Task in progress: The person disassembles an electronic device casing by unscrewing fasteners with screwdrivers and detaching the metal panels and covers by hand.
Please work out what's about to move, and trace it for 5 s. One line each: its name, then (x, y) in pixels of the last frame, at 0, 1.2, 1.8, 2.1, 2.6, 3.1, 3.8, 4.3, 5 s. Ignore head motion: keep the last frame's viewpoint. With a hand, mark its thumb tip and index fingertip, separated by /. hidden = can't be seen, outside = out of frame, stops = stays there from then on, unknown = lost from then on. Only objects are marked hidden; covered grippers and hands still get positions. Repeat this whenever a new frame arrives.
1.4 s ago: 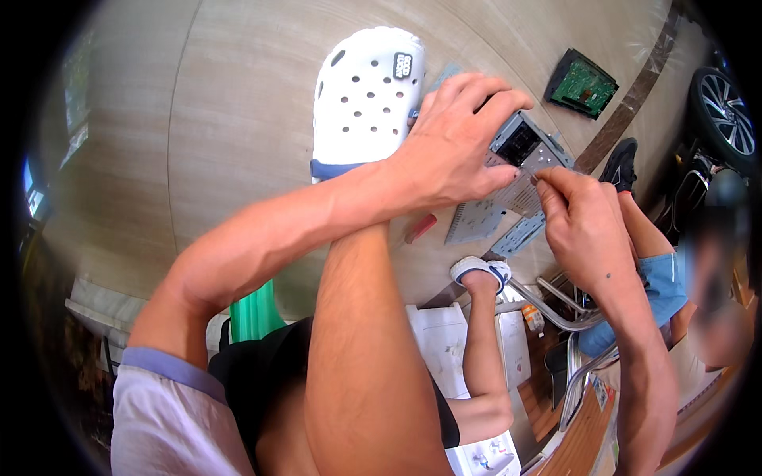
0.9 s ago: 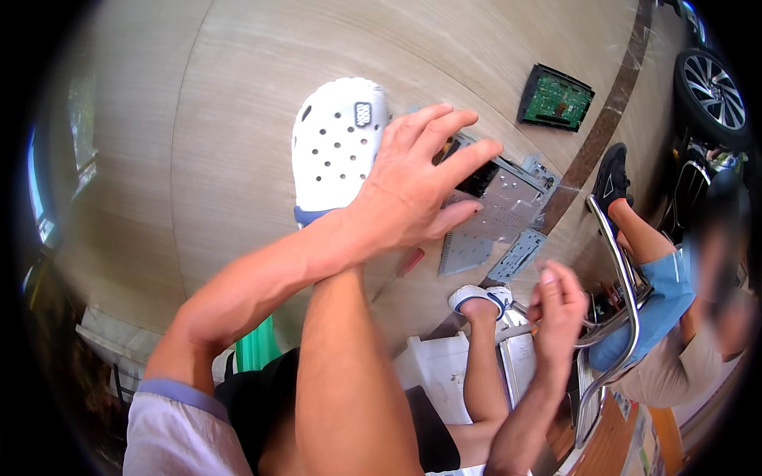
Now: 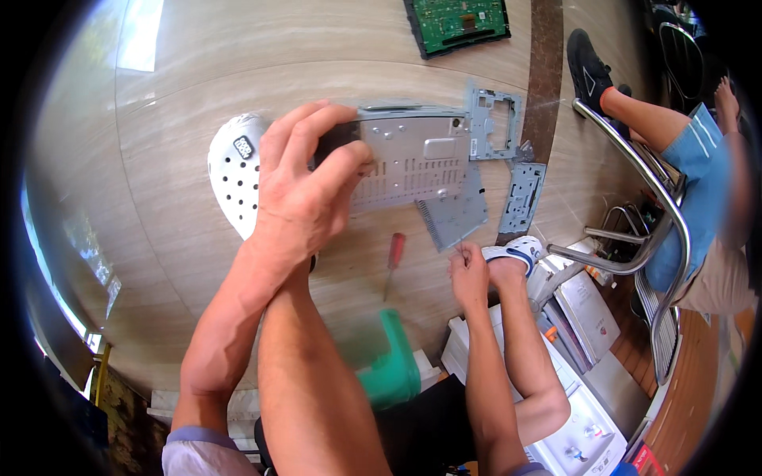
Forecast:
silver metal car stereo chassis: (399, 157) (381, 160) stops
small green-handled screwdriver: hidden (452, 210) (466, 218) (479, 226) (491, 203) (476, 207) stops
left hand: (354, 166)/(359, 156) (277, 126)/(283, 107) (286, 123)/(292, 109) (286, 122)/(291, 108) (291, 121)/(292, 110) (293, 122)/(295, 111) unknown
right hand: (455, 252)/(457, 246) (443, 202)/(447, 202) (470, 197)/(470, 197) (490, 186)/(490, 179) (473, 186)/(476, 179) (468, 185)/(474, 177) (468, 186)/(472, 176) (466, 187)/(471, 179) (462, 190)/(469, 176)

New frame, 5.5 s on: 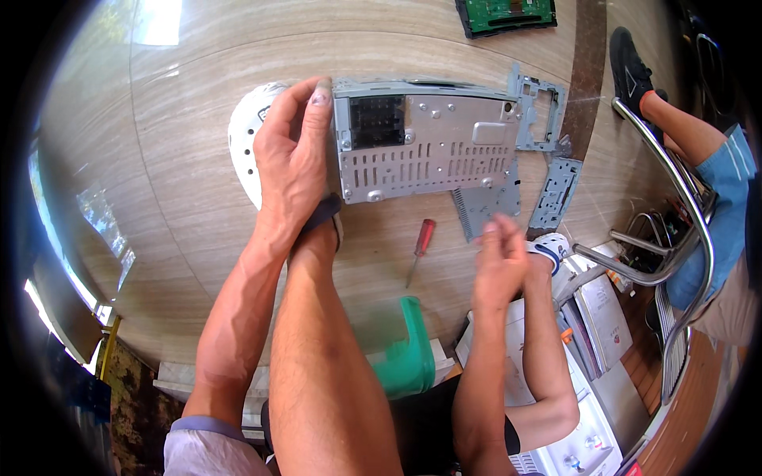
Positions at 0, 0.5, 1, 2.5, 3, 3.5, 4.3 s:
red-handled screwdriver: (423, 244) (423, 244) (425, 235) (600, 265) (598, 260) (596, 257) (587, 252)
small green-handled screwdriver: (473, 241) (444, 258) hidden (438, 261) stops
left hand: (324, 91)/(327, 81) (327, 89)/(329, 79) (343, 107)/(333, 70) (356, 117)/(334, 72) (370, 121)/(340, 77) (369, 121)/(340, 77) (363, 125)/(333, 78)
right hand: (474, 232)/(476, 222) (441, 253)/(451, 245) (419, 236)/(437, 218) (622, 300)/(657, 290) (619, 294)/(654, 286) (618, 290)/(654, 282) (603, 269)/(658, 250)

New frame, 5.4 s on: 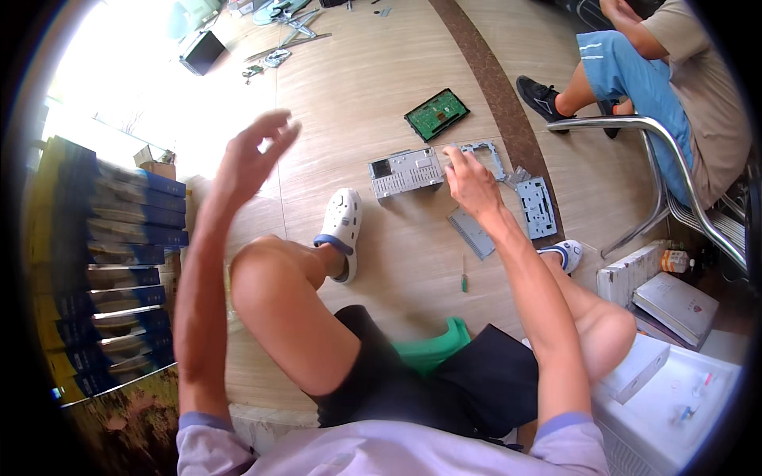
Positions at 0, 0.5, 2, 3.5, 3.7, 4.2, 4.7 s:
red-handled screwdriver: (450, 163) (456, 164) (467, 163) stops
left hand: (292, 118)/(283, 101) (371, 214)/(365, 196) (428, 310)/(431, 298) (425, 298)/(427, 288) (428, 299)/(429, 289) (436, 296)/(436, 285) (437, 294)/(436, 285)
right hand: (449, 166)/(449, 146) (460, 160)/(459, 140) (468, 160)/(469, 145) (460, 153)/(465, 141) stops

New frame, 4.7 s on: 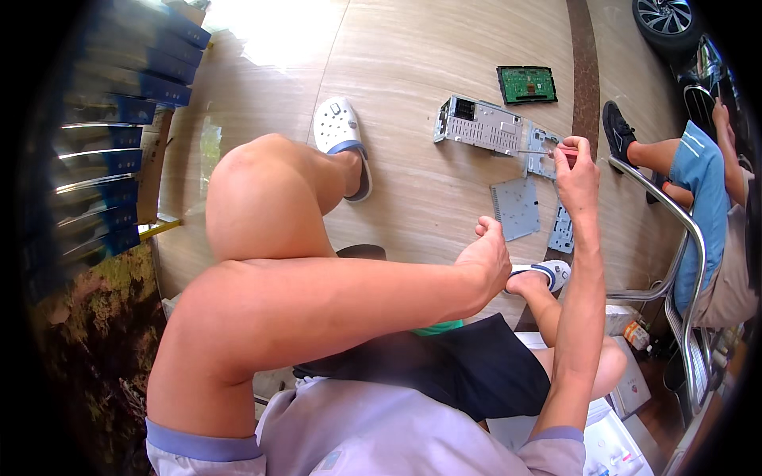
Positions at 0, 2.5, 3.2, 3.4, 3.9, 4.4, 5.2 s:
red-handled screwdriver: (555, 152) hidden (554, 152) (554, 152) (573, 148) (561, 138) (559, 134)
left hand: (472, 273)/(472, 260) (471, 281)/(476, 266) (470, 281)/(476, 266) (472, 279)/(478, 263) (450, 291)/(497, 253) (468, 285)/(490, 253) unknown

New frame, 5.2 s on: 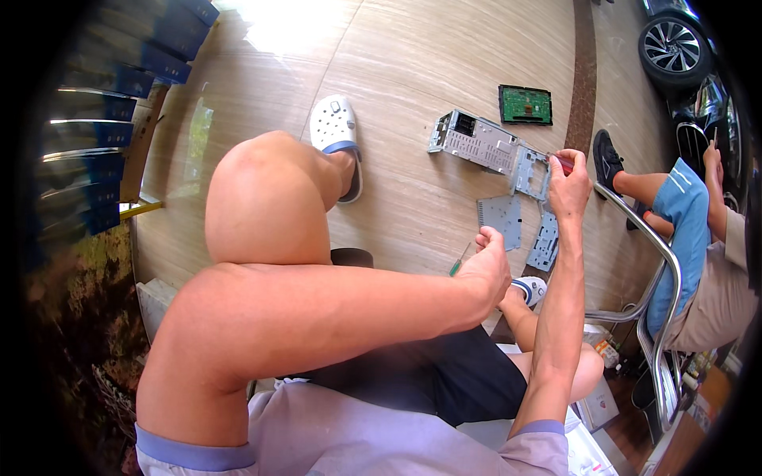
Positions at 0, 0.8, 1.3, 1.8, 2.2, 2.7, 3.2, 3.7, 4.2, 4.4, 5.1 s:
red-handled screwdriver: (554, 158) (554, 158) (555, 158) (552, 142) (556, 145) (554, 143) (552, 143) (543, 139) (533, 135) (537, 135) (525, 119)

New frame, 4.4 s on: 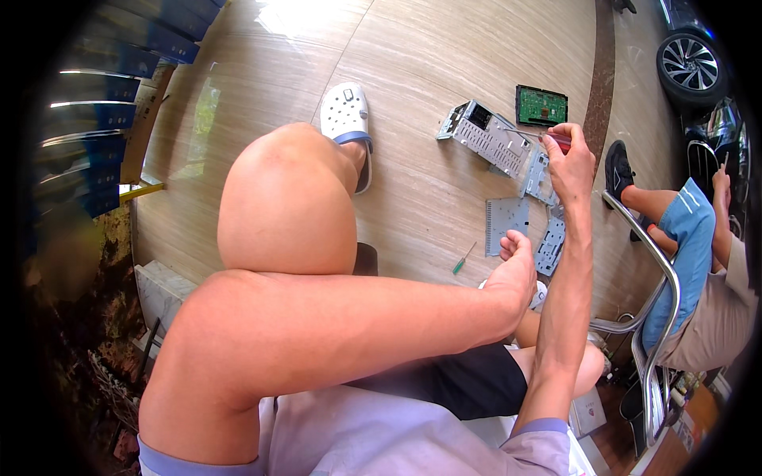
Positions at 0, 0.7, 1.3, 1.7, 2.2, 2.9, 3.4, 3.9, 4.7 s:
red-handled screwdriver: (550, 139) (540, 122) (538, 124) (538, 122) (535, 127) (532, 127) (534, 113) (523, 124) (523, 131)
left hand: (473, 305)/(498, 272) (485, 300)/(508, 268) (487, 300)/(510, 270) (488, 297)/(510, 268) (489, 295)/(506, 268) (491, 297)/(509, 270) (504, 287)/(510, 264) (488, 273)/(489, 259) (481, 273)/(479, 260)
right hand: (546, 133)/(553, 126) (543, 117)/(552, 111) (539, 120)/(548, 115) (538, 121)/(547, 116) (534, 122)/(543, 118) (533, 123)/(541, 121) (535, 115)/(542, 109) (523, 124)/(528, 113) (523, 119)/(530, 111)

